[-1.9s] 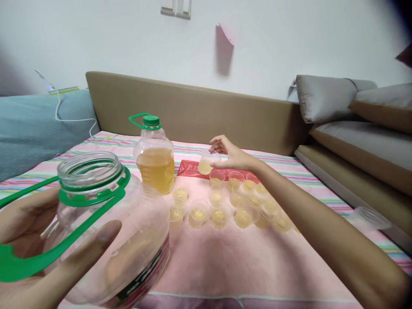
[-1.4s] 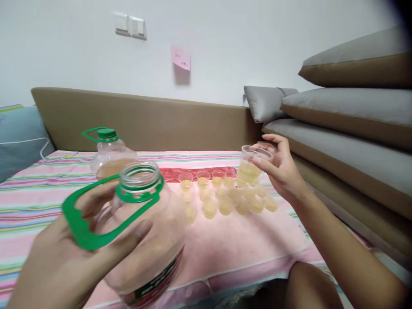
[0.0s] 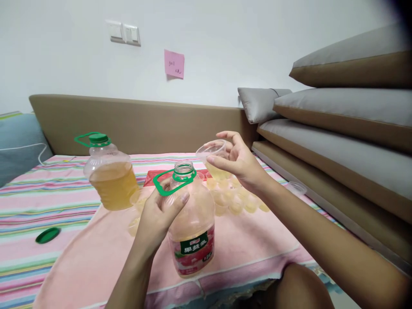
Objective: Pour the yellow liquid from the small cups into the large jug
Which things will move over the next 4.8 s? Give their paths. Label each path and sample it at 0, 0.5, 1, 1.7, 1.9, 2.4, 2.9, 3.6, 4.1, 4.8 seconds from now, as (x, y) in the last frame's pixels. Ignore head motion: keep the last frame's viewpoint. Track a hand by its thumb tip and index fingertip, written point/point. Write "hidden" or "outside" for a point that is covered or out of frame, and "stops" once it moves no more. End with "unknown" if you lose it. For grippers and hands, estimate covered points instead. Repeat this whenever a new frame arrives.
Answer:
small clear plastic cup: (215, 160) (209, 155) (209, 154) (208, 152) (208, 152) (207, 151) (208, 150) (207, 150) (206, 150) (204, 149)
left hand: (188, 191)/(183, 176) (193, 191)/(185, 177) (196, 192)/(188, 179) stops
right hand: (206, 160)/(220, 138) (198, 168)/(211, 137) (199, 170)/(209, 137) (205, 168)/(204, 134) (205, 169)/(203, 134) (204, 170)/(202, 133) (206, 171)/(201, 133) (204, 172)/(199, 134) (204, 171)/(196, 133) (205, 169)/(191, 133)

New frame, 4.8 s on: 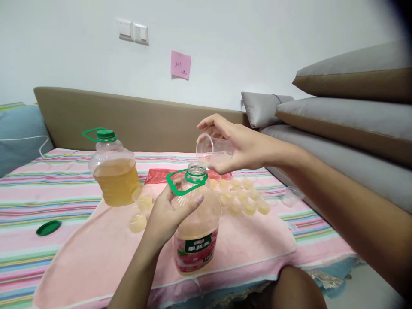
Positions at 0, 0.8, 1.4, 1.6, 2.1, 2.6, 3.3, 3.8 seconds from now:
small clear plastic cup: (213, 149) (211, 148) (209, 148) (208, 147) (202, 147) (199, 145) (193, 147) (189, 149)
right hand: (214, 168)/(201, 133) (212, 169)/(195, 132) (212, 169)/(191, 134) (213, 169)/(190, 135) (208, 168)/(182, 135) (207, 167)/(181, 140) (205, 166)/(172, 141) (203, 164)/(167, 145)

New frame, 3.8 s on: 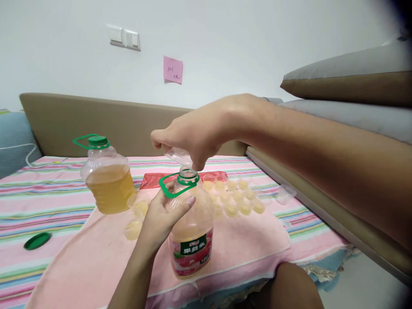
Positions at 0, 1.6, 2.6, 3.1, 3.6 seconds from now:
right hand: (197, 169)/(161, 151) (196, 166)/(172, 148) (198, 165)/(166, 153) (198, 163)/(162, 159) (198, 166)/(163, 157)

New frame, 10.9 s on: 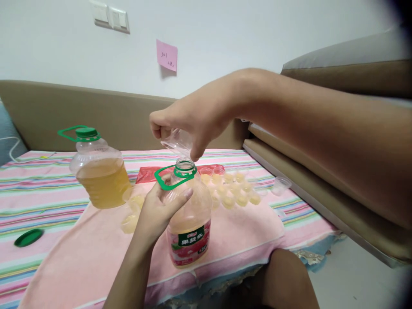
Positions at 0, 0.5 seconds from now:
small clear plastic cup: (180, 142) (195, 143)
right hand: (199, 162)/(163, 140) (199, 162)/(179, 132)

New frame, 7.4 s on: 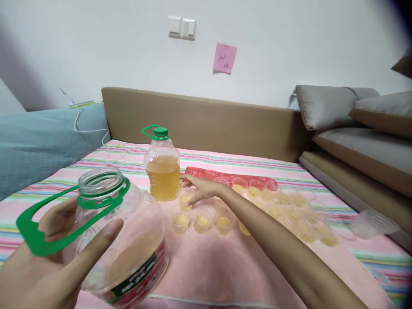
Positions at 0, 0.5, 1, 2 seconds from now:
small clear plastic cup: (186, 199) (195, 183) (259, 175) (303, 166)
right hand: (186, 211)/(178, 178) (195, 188)/(198, 159) (259, 171)/(270, 145) (305, 170)/(309, 124)

